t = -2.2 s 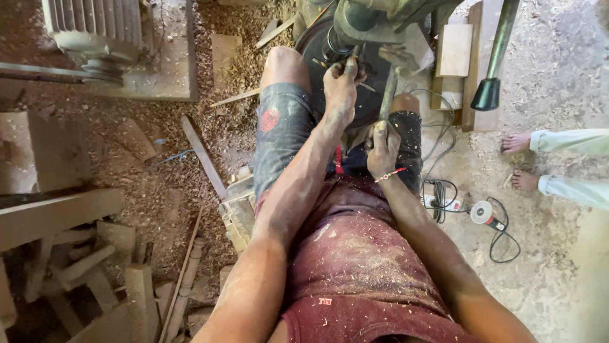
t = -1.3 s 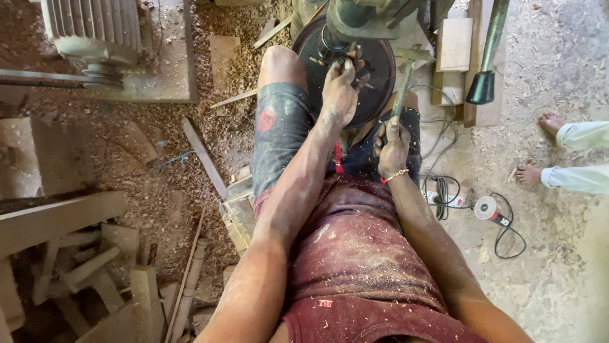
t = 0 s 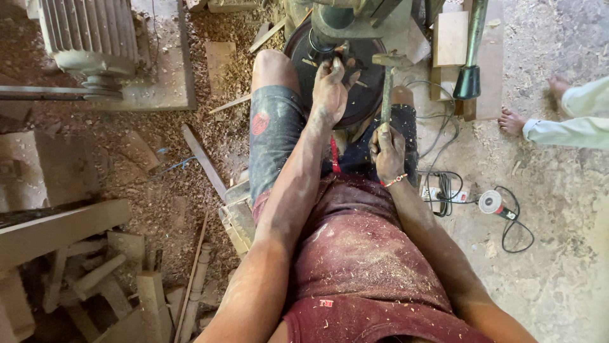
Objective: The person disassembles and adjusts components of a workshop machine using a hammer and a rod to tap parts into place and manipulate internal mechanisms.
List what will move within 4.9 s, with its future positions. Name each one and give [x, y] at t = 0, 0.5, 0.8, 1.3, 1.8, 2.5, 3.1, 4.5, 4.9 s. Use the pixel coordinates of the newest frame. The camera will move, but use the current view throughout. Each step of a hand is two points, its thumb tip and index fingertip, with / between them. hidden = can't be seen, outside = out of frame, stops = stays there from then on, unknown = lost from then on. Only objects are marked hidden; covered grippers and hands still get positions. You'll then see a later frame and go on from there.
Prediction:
hammer: [387, 89] [377, 90] [363, 86] [359, 81] [381, 86] [399, 81] [387, 83] [395, 62] [371, 57]
right hand: [386, 125]/[377, 140] [378, 127]/[370, 142] [364, 118]/[360, 122] [366, 116]/[362, 123] [374, 124]/[366, 134] [390, 118]/[378, 132] [384, 119]/[376, 136] [361, 91]/[363, 96] [342, 69]/[344, 58]

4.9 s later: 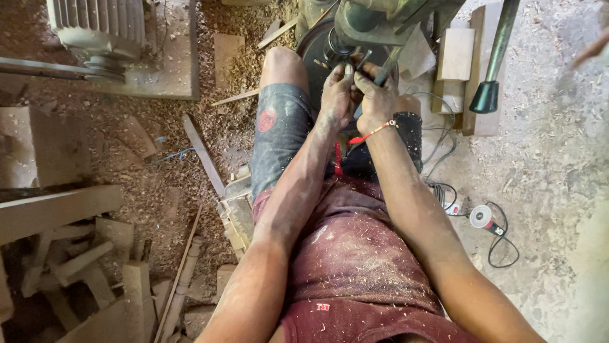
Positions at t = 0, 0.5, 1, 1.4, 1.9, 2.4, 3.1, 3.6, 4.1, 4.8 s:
hammer: [387, 66] [391, 61] [392, 62] [394, 63] [396, 62] [402, 61] [390, 102] [397, 103] [383, 100] [410, 110]
right hand: [357, 75]/[360, 64] [360, 72]/[367, 65] [363, 72]/[366, 62] [362, 72]/[365, 63] [364, 69]/[367, 66] [370, 70]/[373, 70] [382, 134]/[374, 135] [382, 131]/[376, 133] [376, 130]/[372, 125] [383, 135]/[377, 133]

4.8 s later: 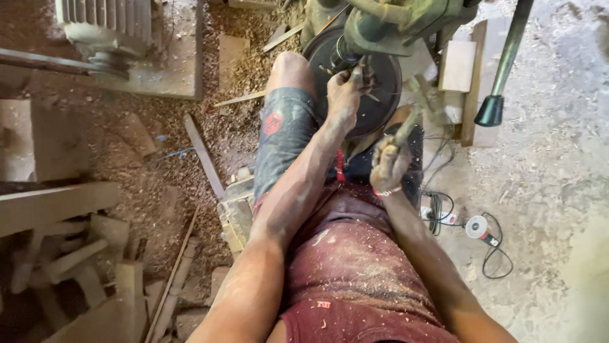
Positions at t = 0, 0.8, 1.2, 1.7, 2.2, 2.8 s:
hammer: [411, 118] [400, 113] [401, 109] [406, 118] [389, 96] [387, 100]
right hand: [384, 142]/[378, 139] [385, 145]/[376, 146] [386, 139]/[376, 147] [382, 142]/[374, 147] [382, 134]/[372, 146] [371, 137]/[365, 147]

